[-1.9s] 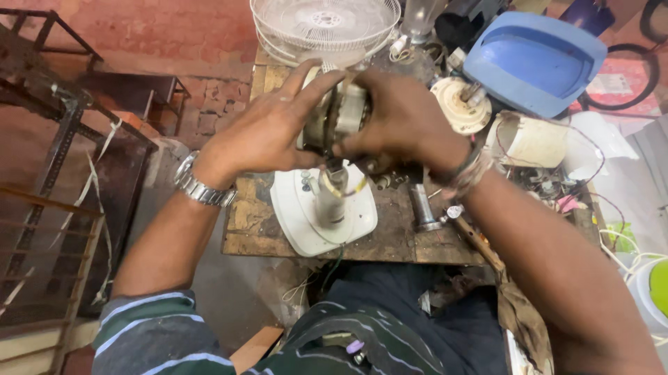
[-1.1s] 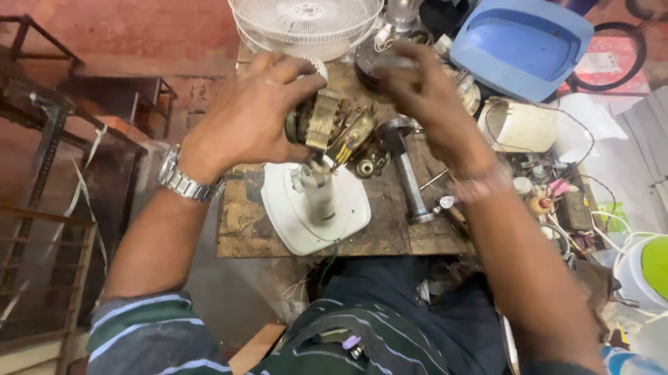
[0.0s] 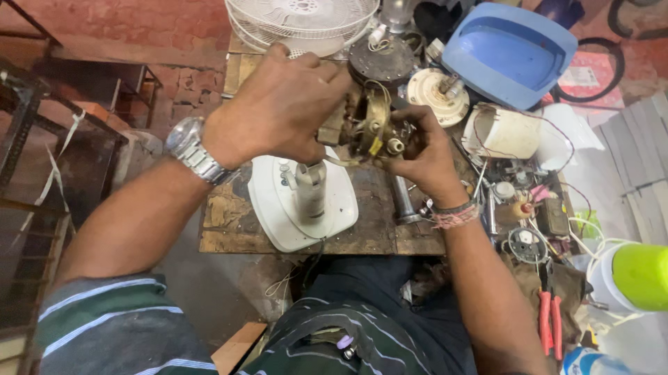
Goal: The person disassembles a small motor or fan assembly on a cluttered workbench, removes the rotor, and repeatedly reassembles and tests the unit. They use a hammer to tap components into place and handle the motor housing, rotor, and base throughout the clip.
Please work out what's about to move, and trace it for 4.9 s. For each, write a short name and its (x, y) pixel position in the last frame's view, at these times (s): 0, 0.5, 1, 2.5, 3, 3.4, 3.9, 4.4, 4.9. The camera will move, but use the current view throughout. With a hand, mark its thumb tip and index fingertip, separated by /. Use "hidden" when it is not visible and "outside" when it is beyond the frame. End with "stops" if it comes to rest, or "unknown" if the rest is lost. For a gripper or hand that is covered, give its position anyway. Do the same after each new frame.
table fan motor on white stand: (328, 127) (303, 127) (314, 119) (295, 113) (294, 110) (297, 110) (301, 113) (303, 116) (316, 123)
brass motor end cover with gearbox: (382, 129) (381, 119) (355, 114) (339, 113) (332, 113) (334, 112) (341, 92) (345, 91) (352, 91)
left hand: (312, 143)/(330, 89) (317, 135)/(322, 90) (304, 138)/(321, 69) (264, 74)/(290, 41) (284, 79)/(296, 31) (333, 119)/(295, 35) (344, 78)/(306, 52) (349, 79)/(303, 38) (359, 90)/(320, 48)
right hand: (379, 162)/(394, 116) (382, 153)/(402, 103) (349, 151)/(361, 86) (315, 150)/(342, 79) (309, 151)/(347, 86) (311, 146)/(356, 51) (338, 175)/(357, 153) (239, 140)/(232, 116) (227, 163)/(227, 142)

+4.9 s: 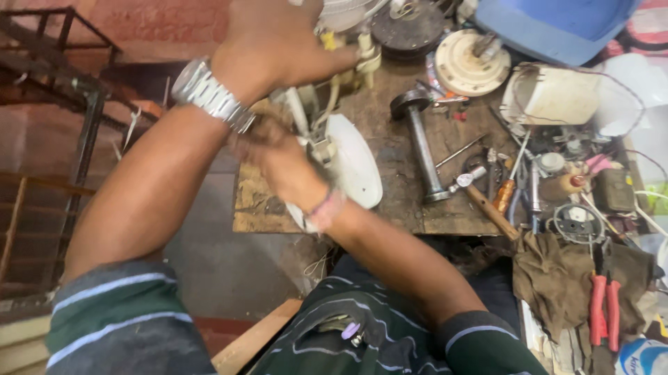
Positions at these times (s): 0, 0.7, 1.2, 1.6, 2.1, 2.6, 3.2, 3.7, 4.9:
table fan motor on white stand: (318, 99) (306, 71) (345, 81) (346, 77) (345, 71) (339, 71) (337, 69) (347, 100) (347, 86)
brass motor end cover with gearbox: (353, 60) (315, 117) (344, 121) (343, 119) (338, 113) (334, 114) (342, 112) (391, 102) (391, 85)
ball-peen hammer with wooden handle: (483, 202) (483, 202) (483, 202) (486, 193) (497, 169) (428, 152) (473, 159) (479, 186) (478, 193)
left hand: (358, 59)/(318, 19) (305, 111)/outside (332, 122)/(352, 40) (330, 124)/(348, 21) (329, 110)/(352, 17) (325, 113)/(355, 9) (337, 116)/(354, 15) (389, 95)/(316, 66) (344, 106)/(320, 8)
right hand: (238, 145)/(238, 125) (325, 178)/(334, 133) (419, 183)/(432, 163) (475, 208)/(482, 195) (479, 180)/(500, 160) (404, 175)/(425, 135) (462, 182)/(484, 156) (456, 174)/(480, 141) (382, 132)/(384, 40)

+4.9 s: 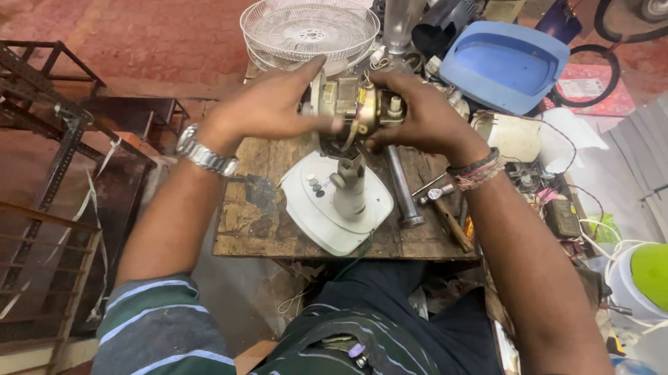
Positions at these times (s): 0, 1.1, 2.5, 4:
left hand: (338, 124)/(320, 48) (291, 115)/(288, 98) (285, 124)/(287, 137) (292, 126)/(290, 129)
right hand: (368, 150)/(371, 76) (325, 148)/(371, 73) (319, 155)/(373, 76) (333, 150)/(379, 74)

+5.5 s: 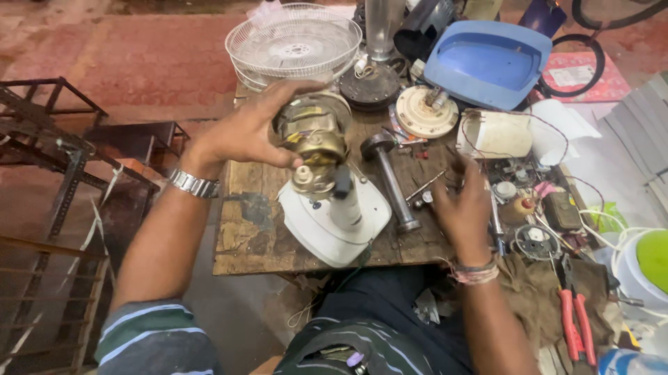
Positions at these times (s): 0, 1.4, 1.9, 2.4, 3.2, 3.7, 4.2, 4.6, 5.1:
brass motor end cover with gearbox: (315, 162) (304, 165) (305, 171) (345, 151) (354, 141) (343, 144) (341, 140) (352, 137) (353, 142)
ball-peen hammer with wooden handle: (434, 204) (375, 130) (405, 168) (451, 219) (450, 200) stops
left hand: (303, 169)/(322, 82) (291, 163)/(310, 136) (294, 167)/(296, 149) (336, 160)/(330, 102) (319, 119)/(328, 93) (320, 120)/(331, 101) (320, 118)/(330, 99) (318, 118)/(327, 97) (313, 118)/(323, 96)
right hand: (436, 181)/(460, 152) (342, 162)/(358, 131) (387, 201)/(393, 191) (447, 226)/(461, 225) (334, 175)/(362, 110) (332, 167)/(323, 112) (330, 169)/(327, 160) (315, 160)/(350, 91) (341, 170)/(347, 103)

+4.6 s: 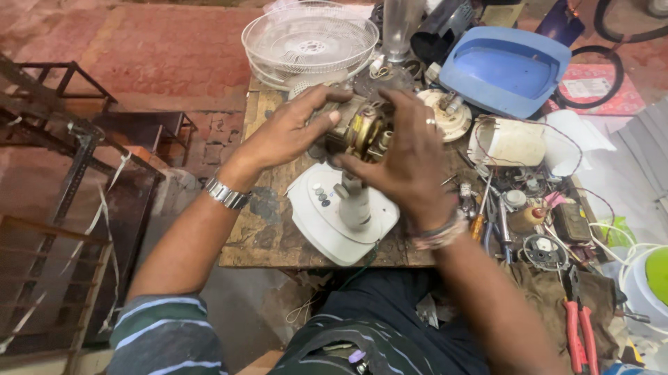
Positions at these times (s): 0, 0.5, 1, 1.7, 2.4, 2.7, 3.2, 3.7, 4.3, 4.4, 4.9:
brass motor end cover with gearbox: (372, 135) (372, 141) (361, 137) (350, 141) (336, 156) (320, 156) (322, 154) (324, 153) (327, 149) (330, 154) (310, 152)
ball-peen hammer with wooden handle: (467, 202) (467, 202) (467, 202) (467, 202) (467, 202) (460, 226) (474, 204) (411, 205) (400, 178) (427, 185) (461, 226)
left hand: (339, 115)/(349, 95) (335, 115)/(345, 93) (332, 113)/(343, 90) (335, 122)/(347, 87) (324, 161)/(354, 79) (300, 155)/(359, 90) (305, 153)/(349, 83) (309, 154)/(352, 81) (320, 155)/(350, 78) (317, 154)/(347, 77) (282, 140)/(353, 81)
right hand: (333, 157)/(374, 90) (358, 168)/(370, 102) (351, 163)/(362, 101) (339, 171)/(360, 106) (428, 204)/(475, 177) (453, 250)/(468, 227) (457, 228)/(488, 205) (386, 224)/(401, 199) (375, 202)/(388, 180) (400, 203)/(414, 187) (451, 242)/(466, 226)

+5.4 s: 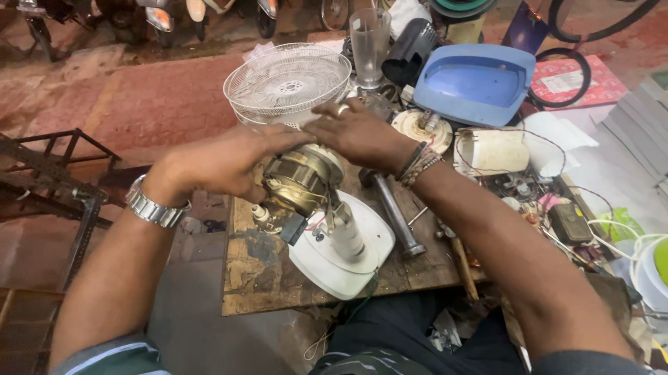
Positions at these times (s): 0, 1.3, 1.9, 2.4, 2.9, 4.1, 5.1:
table fan motor on white stand: (305, 175) (302, 177) (302, 176) (300, 177) (302, 178) (307, 158) (317, 164)
brass motor end cover with gearbox: (285, 202) (280, 204) (281, 201) (279, 201) (280, 201) (325, 195) (338, 168)
left hand: (261, 200)/(313, 136) (258, 198)/(316, 135) (259, 197)/(318, 132) (261, 198)/(314, 132) (256, 198)/(316, 134) (302, 197)/(298, 140) (335, 170)/(293, 127)
right hand: (324, 143)/(301, 129) (320, 143)/(324, 139) (320, 147)/(316, 141) (323, 143)/(327, 139) (326, 138)/(331, 141) (372, 160)/(379, 136) (317, 216)/(337, 135)

